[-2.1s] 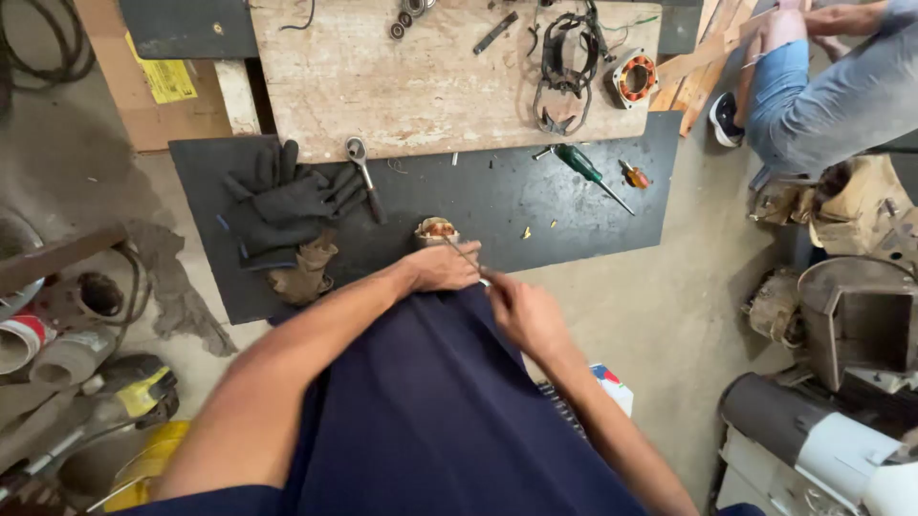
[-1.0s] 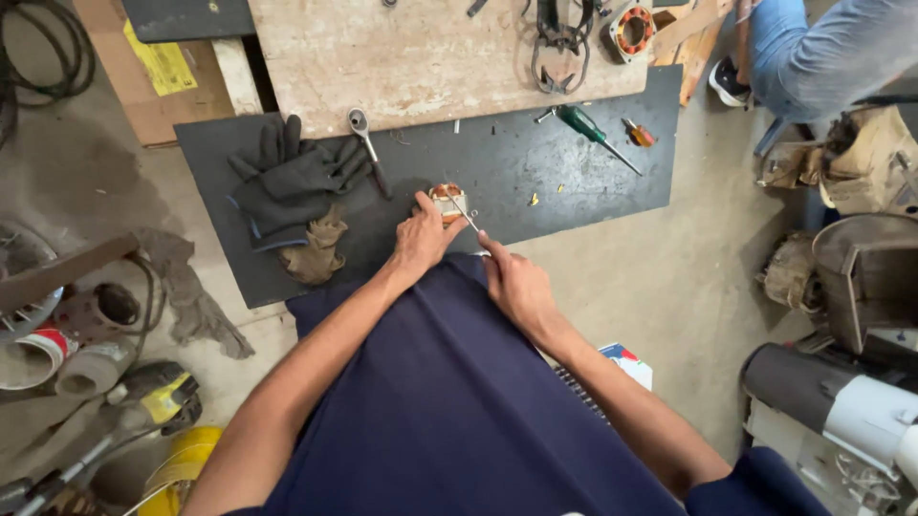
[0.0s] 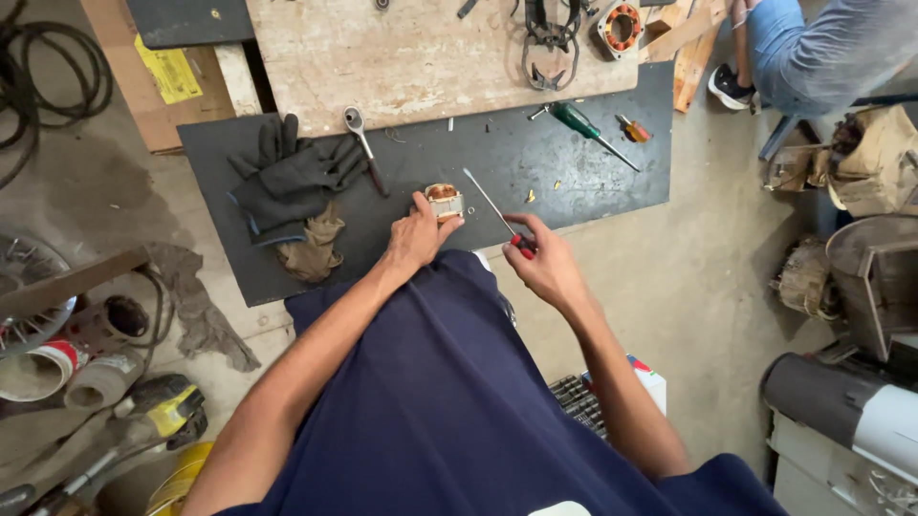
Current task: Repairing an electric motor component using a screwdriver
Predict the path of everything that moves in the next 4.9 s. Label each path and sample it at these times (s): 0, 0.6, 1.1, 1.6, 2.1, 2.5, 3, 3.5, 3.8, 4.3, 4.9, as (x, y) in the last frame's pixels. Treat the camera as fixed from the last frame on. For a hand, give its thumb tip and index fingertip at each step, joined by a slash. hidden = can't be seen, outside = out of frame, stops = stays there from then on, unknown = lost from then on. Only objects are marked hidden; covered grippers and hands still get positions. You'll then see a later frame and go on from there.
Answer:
motor stator with copper windings: (443, 204) (443, 204) (443, 203) (442, 204) (442, 206) (441, 203) (443, 204) (462, 197) (497, 205) (500, 252) (538, 263)
red-handled flathead screwdriver: (508, 226) (488, 223) (474, 229) (477, 235) (463, 217) (492, 229) (532, 215) (566, 194) (610, 196) (608, 257) (639, 257)
left hand: (461, 219)/(417, 195) (461, 220)/(419, 197) (461, 222)/(421, 198) (461, 222)/(419, 200) (460, 224)/(422, 203) (459, 222)/(419, 199) (446, 237)/(426, 188) (489, 222)/(449, 175) (430, 206)/(483, 163) (456, 219)/(506, 197) (500, 239)/(542, 194)
right hand: (505, 250)/(502, 218) (493, 238)/(489, 225) (485, 261)/(474, 232) (487, 266)/(477, 243) (470, 251)/(461, 219) (497, 258)/(492, 237) (540, 239)/(542, 223) (574, 222)/(576, 208) (631, 229)/(620, 207) (641, 286)/(625, 257) (680, 283)/(649, 255)

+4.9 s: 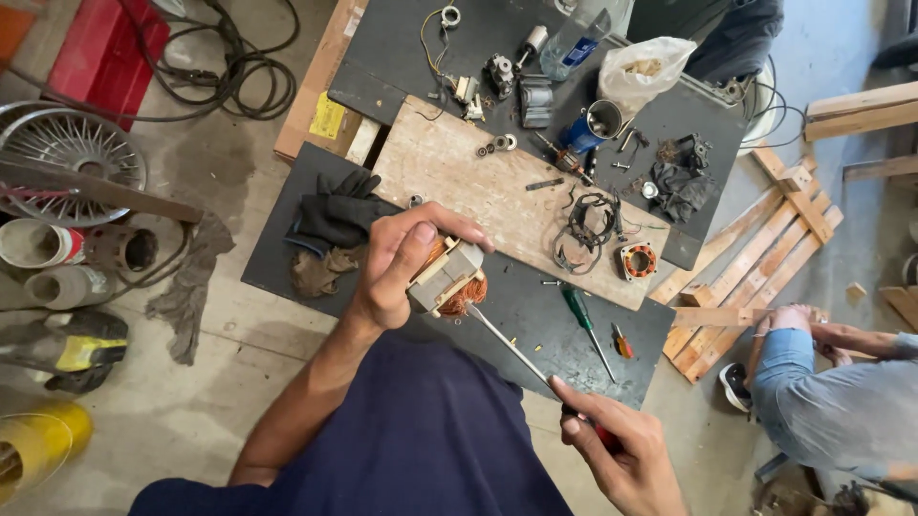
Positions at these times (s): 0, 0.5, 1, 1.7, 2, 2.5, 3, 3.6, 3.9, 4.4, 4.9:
motor stator with copper windings: (448, 277) (448, 281) (451, 265) (443, 254) (455, 271) (466, 281) (454, 275) (452, 268) (444, 259) (449, 269) (445, 260)
red-handled flathead screwdriver: (545, 380) (532, 382) (529, 363) (546, 355) (543, 361) (541, 367) (525, 359) (508, 334) (540, 348) (530, 354) (519, 348)
left hand: (429, 229)/(478, 240) (429, 227)/(478, 249) (435, 215)/(476, 240) (400, 204)/(465, 226) (413, 233)/(478, 240) (446, 251)/(486, 251) (425, 234)/(473, 245) (416, 212)/(471, 241) (400, 211)/(464, 234) (420, 226)/(471, 242) (415, 217)/(459, 232)
right hand: (568, 421)/(554, 383) (549, 425)/(540, 384) (542, 395)/(521, 365) (562, 392)/(554, 358) (559, 396)/(552, 363) (560, 401)/(543, 369) (550, 384)/(526, 365) (511, 364)/(514, 334) (553, 384)/(549, 352) (542, 387)/(533, 356) (529, 373)/(514, 349)

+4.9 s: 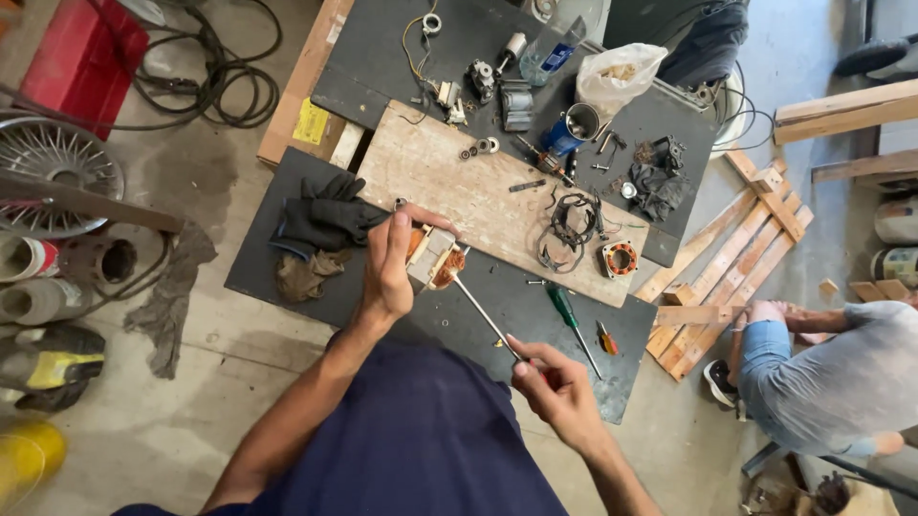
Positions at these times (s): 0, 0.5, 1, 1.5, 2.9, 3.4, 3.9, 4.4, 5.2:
motor stator with copper windings: (433, 257) (425, 252) (427, 257) (438, 267) (474, 310) (444, 286) (457, 271) (427, 252) (424, 250)
red-handled flathead screwdriver: (508, 344) (486, 334) (520, 340) (527, 342) (525, 350) (540, 352) (518, 340) (513, 334) (548, 334)
left hand: (402, 214)/(446, 230) (385, 218)/(430, 224) (383, 220)/(443, 225) (405, 213)/(463, 243) (459, 273)/(508, 293) (384, 235)/(474, 261) (393, 243)/(465, 237) (360, 263)/(426, 215) (366, 189)/(451, 218)
right hand: (518, 367)/(503, 345) (507, 356)/(486, 338) (537, 371)/(528, 344) (534, 370)/(529, 341) (541, 375)/(533, 352) (550, 383)/(547, 354) (509, 360)/(520, 350) (513, 375)/(519, 342) (568, 370)/(555, 336)

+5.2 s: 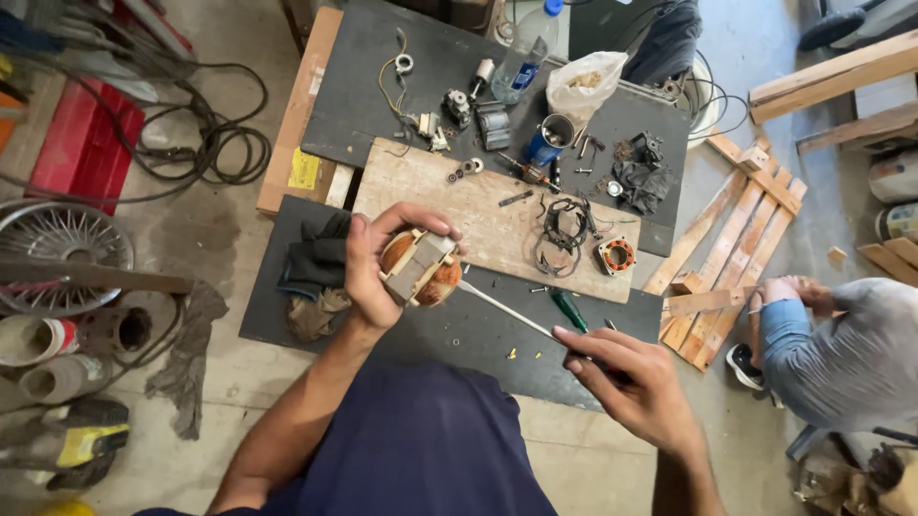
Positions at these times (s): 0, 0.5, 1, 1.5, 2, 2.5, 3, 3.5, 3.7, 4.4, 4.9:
motor stator with copper windings: (419, 268) (433, 274) (439, 275) (433, 276) (433, 278) (426, 271) (439, 286) (430, 287) (425, 304) (434, 300) (428, 286)
red-handled flathead screwdriver: (548, 333) (553, 332) (538, 329) (520, 329) (536, 320) (496, 326) (542, 321) (510, 346) (564, 370) (544, 370) (510, 352)
left hand: (358, 219)/(440, 235) (382, 207)/(456, 247) (397, 213)/(461, 245) (389, 217)/(453, 242) (405, 226)/(459, 247) (379, 223)/(439, 235) (411, 233)/(461, 253) (381, 237)/(447, 254) (370, 270)/(448, 272) (394, 270)/(453, 269) (384, 255)/(435, 253)
right hand: (572, 364)/(555, 334) (578, 362)/(562, 336) (561, 355)/(541, 329) (543, 354)/(522, 332) (563, 335)/(543, 330) (514, 353)/(500, 326) (567, 335)/(546, 327) (527, 369)/(510, 346) (580, 399)/(570, 377) (562, 396)/(552, 376) (527, 380)/(518, 361)

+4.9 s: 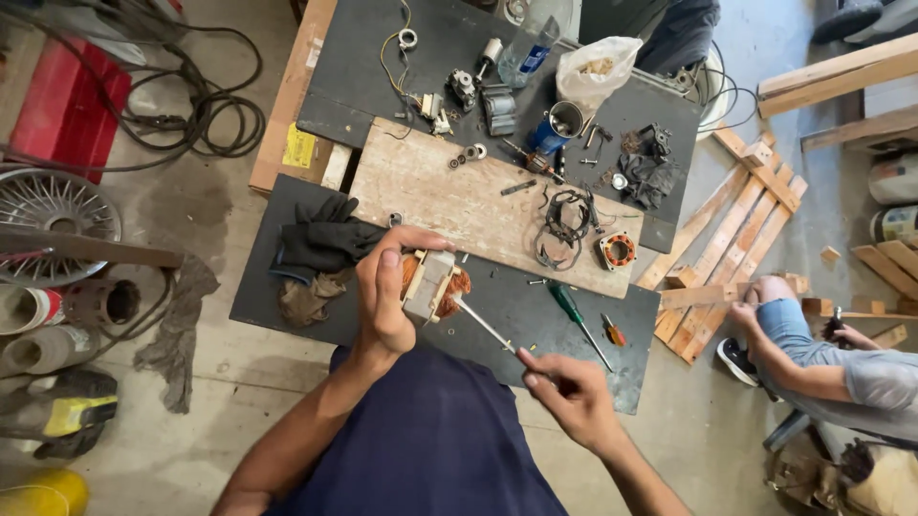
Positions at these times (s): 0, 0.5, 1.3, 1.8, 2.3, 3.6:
motor stator with copper windings: (432, 285) (450, 291) (405, 288) (413, 285) (394, 293) (444, 271)
red-handled flathead screwdriver: (511, 350) (504, 329) (514, 369) (505, 353) (514, 350) (489, 339)
left hand: (387, 252)/(440, 250) (418, 259)/(462, 264) (334, 260)/(419, 259) (358, 259)/(423, 256) (382, 303)/(412, 270) (398, 244)/(442, 243)
right hand: (526, 379)/(518, 359) (526, 352)/(504, 346) (522, 399)/(528, 374) (517, 381)/(508, 360) (528, 381)/(519, 352) (494, 368)/(482, 343)

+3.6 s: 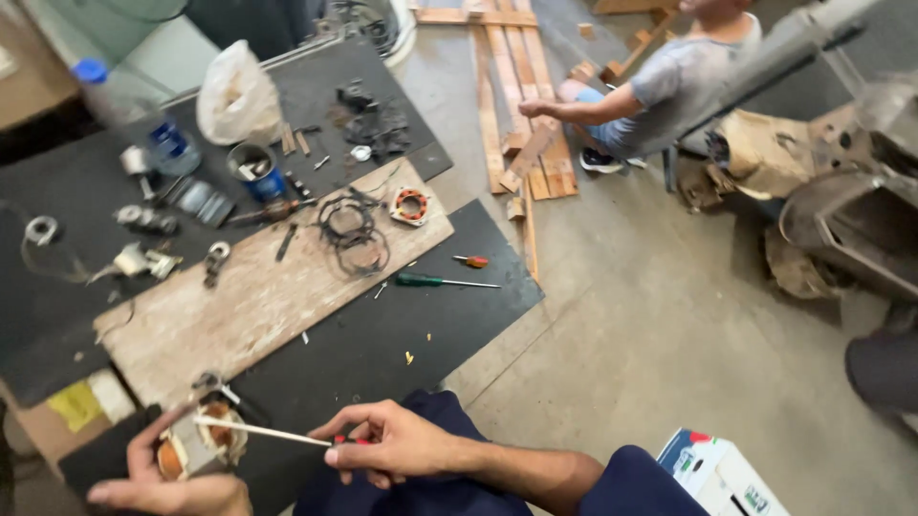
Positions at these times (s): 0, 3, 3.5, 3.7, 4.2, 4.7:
motor stator with copper windings: (199, 441) (363, 366) (364, 345) stops
red-handled flathead screwdriver: (306, 439) (435, 342) (428, 336) (434, 328) (455, 204) (434, 204)
left hand: (95, 497)/(179, 417) (375, 363)/(351, 355) (371, 340)/(346, 340) (370, 342)/(351, 332) (371, 339)/(366, 322) (357, 339)/(352, 333)
right hand: (326, 459)/(308, 443) (455, 346)/(446, 333) (449, 344)/(446, 330) (451, 338)/(447, 329) (465, 210)/(458, 216) (431, 200)/(429, 198)

